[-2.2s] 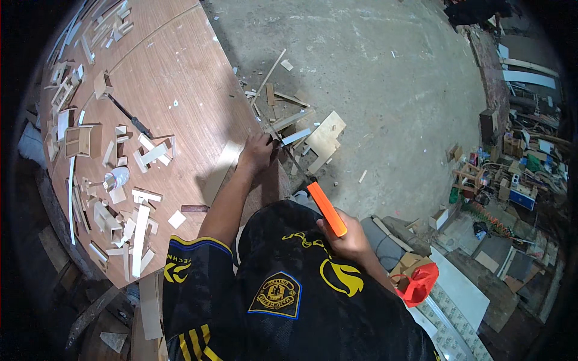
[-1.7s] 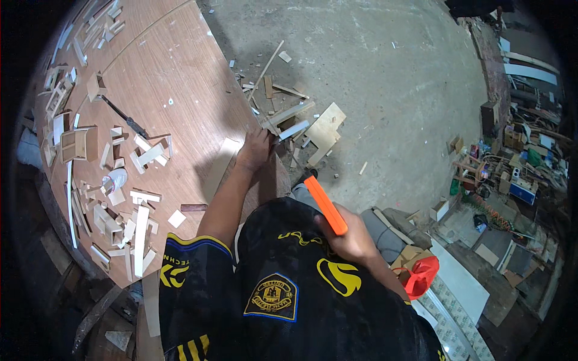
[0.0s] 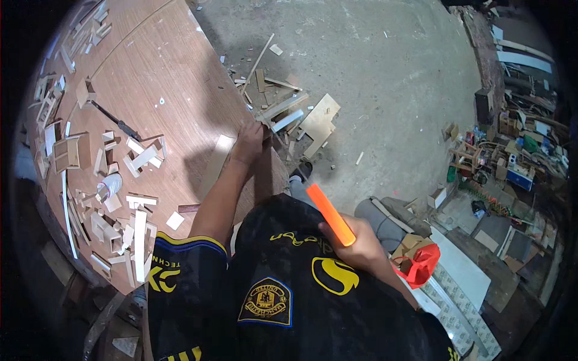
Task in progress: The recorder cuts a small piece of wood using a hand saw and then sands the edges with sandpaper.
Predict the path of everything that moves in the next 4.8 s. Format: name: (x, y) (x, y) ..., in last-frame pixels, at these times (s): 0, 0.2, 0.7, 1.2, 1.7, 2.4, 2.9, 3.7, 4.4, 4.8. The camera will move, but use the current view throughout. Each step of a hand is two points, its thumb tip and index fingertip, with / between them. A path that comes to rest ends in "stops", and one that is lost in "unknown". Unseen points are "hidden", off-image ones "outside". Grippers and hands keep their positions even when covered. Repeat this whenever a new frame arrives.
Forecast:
hand saw with orange handle: (303, 178) (305, 159) (311, 171) (319, 187) (310, 178) (301, 163) (309, 172) (309, 167) (383, 183) (379, 201)
small white-faced wood block: (287, 120) (291, 121) (286, 114) (285, 122) (283, 119) (287, 120) (282, 118) hidden hidden (350, 138)
short white wood strip: hidden hidden (266, 128) (265, 134) hidden hidden (265, 131) (263, 130) (254, 128) (238, 148)
left hand: (265, 139)/(264, 130) (266, 135)/(264, 128) (267, 135)/(262, 129) (259, 137)/(260, 130) (260, 138)/(261, 130) (266, 139)/(261, 130) (262, 137)/(259, 131) (265, 132)/(259, 126) (250, 130)/(246, 120) (239, 149)/(235, 135)
right hand: (330, 227)/(336, 229) (324, 203)/(331, 210) (331, 225)/(336, 220) (344, 236)/(349, 235) (328, 226)/(336, 225) (320, 214)/(325, 210) (331, 224)/(336, 219) (324, 206)/(329, 203) (382, 213)/(378, 218) (379, 221)/(376, 220)

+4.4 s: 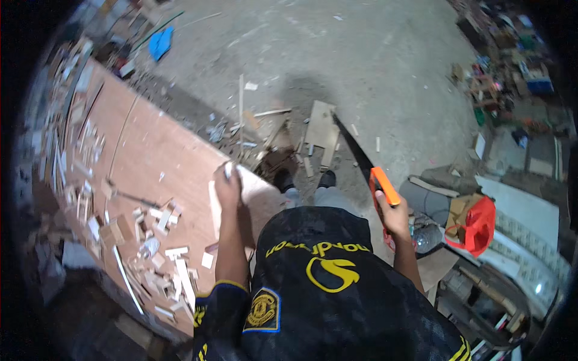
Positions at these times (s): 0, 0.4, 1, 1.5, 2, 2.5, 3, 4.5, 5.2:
hand saw with orange handle: (363, 161) (385, 179) (385, 176) (388, 159) (397, 143) (399, 134) (395, 136) (392, 135) (390, 138)
small white-faced wood block: hidden (353, 129) (353, 129) (353, 129) (353, 129) (353, 129) (353, 129) (342, 132) (342, 133)
short white wood strip: (228, 170) (226, 190) (217, 201) stops
left hand: (231, 172)/(225, 166) (231, 190)/(222, 181) (269, 198)/(262, 191) (268, 191)/(262, 190) (256, 200)/(253, 201) (268, 186)/(259, 192) (305, 158)/(297, 153) (346, 140)/(348, 136) (343, 129)/(342, 128)
right hand: (376, 192)/(378, 198) (393, 199)/(393, 200) (386, 183)/(387, 181) (391, 160)/(392, 160) (403, 138)/(406, 140) (405, 131)/(409, 135) (406, 135)/(410, 138) (401, 139)/(406, 141) (397, 140)/(400, 141)

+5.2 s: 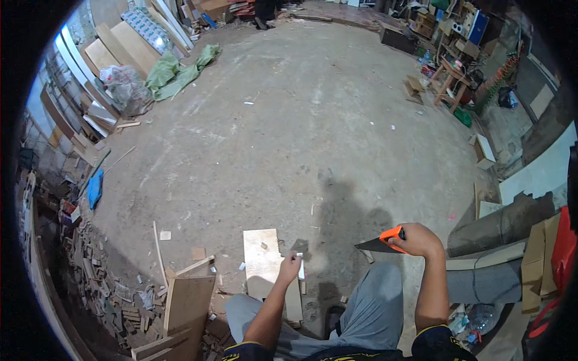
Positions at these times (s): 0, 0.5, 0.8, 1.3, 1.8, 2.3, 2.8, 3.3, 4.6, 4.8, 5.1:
hand saw with orange handle: (377, 244) (373, 253) (371, 249) (353, 251) (372, 356) (324, 314) hidden hidden hidden hidden hidden
small white-faced wood block: (300, 265) outside hidden hidden hidden hidden hidden hidden hidden hidden hidden
left hand: (300, 257)/(299, 255) outside unknown
right hand: (391, 242)/(398, 237) (387, 229)/(392, 221) (376, 220)/(381, 214) (359, 227)/(363, 231) (394, 294)/(392, 282) (304, 253)/(321, 258) unknown

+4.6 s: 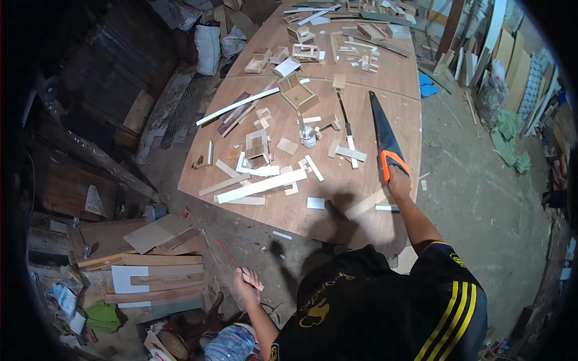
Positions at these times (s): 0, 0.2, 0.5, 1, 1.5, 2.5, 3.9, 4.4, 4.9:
hand saw with orange handle: (385, 137) (381, 132) (377, 129) stops
small white-faced wood block: (254, 282) (260, 279) (263, 275) (271, 288) (279, 280) (222, 222) (213, 212) (222, 223) (221, 229)
thin hacksaw blade with black grip: (344, 115) (344, 115) (344, 115) (329, 111) (349, 110) (181, 220) (147, 217) (160, 233) (156, 240)
left hand: (237, 268)/(247, 275) (245, 267)/(254, 271) (250, 262)/(258, 267) (259, 272)/(265, 274) (265, 267)/(274, 269) (226, 225)/(237, 213) (224, 212)/(218, 216) (233, 226)/(227, 230) (227, 237)/(230, 231)
right hand: (390, 173)/(390, 168) (380, 175)/(382, 166) (376, 176)/(378, 165) (338, 137)/(343, 136) (364, 131)/(371, 126) (279, 230)/(265, 214) (241, 241)/(228, 224) (253, 258)/(241, 240) (257, 273)/(243, 256)

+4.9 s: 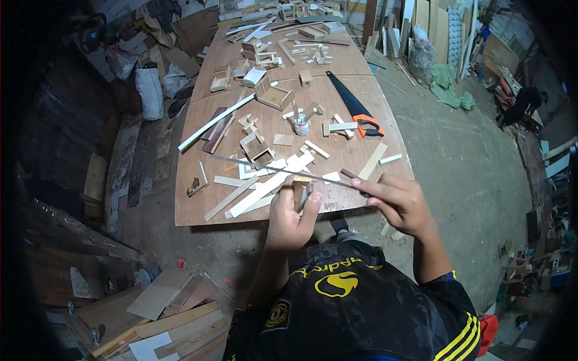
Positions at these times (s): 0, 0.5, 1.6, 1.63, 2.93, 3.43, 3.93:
small white-faced wood block: (301, 190) (297, 200) (329, 213) (335, 213) (446, 254) (382, 256) (311, 276)
thin hacksaw blade with black grip: (287, 172) (274, 198) (305, 206) (312, 207) (493, 233) (483, 216) (472, 210)
left hand: (314, 192)/(310, 188) (313, 201)/(301, 199) (337, 218)/(334, 207) (341, 218)/(342, 211) (449, 254)/(443, 259) (385, 257)/(383, 259) (301, 272)/(319, 266)
right hand: (371, 200)/(360, 180) (362, 215)/(344, 200) (382, 228)/(374, 212) (387, 230)/(380, 214) (471, 265)/(469, 264) (457, 257)/(455, 256) (449, 255)/(445, 247)

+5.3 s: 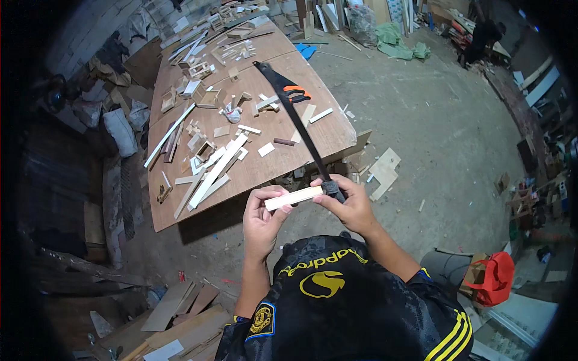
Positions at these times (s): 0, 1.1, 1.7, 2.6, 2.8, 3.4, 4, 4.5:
small white-faced wood block: (294, 198) (382, 181) (373, 177) (343, 186) (342, 189) (322, 168) (254, 137) (244, 127)
thin hacksaw blade with black grip: (301, 129) (380, 175) (386, 168) (325, 161) (325, 161) (297, 163) (225, 133) (222, 126)
left hand: (287, 206)/(279, 193) (383, 184)/(383, 182) (370, 178)/(374, 179) (346, 184)/(347, 187) (349, 187)/(346, 188) (330, 171)/(329, 165) (258, 135)/(258, 144) (249, 129)/(249, 136)
right hand: (317, 201)/(315, 186) (417, 212)/(414, 197) (417, 197)/(415, 183) (381, 191)/(373, 188) (381, 193)/(372, 189) (361, 187)/(351, 169) (287, 151)/(272, 135) (273, 141)/(261, 127)

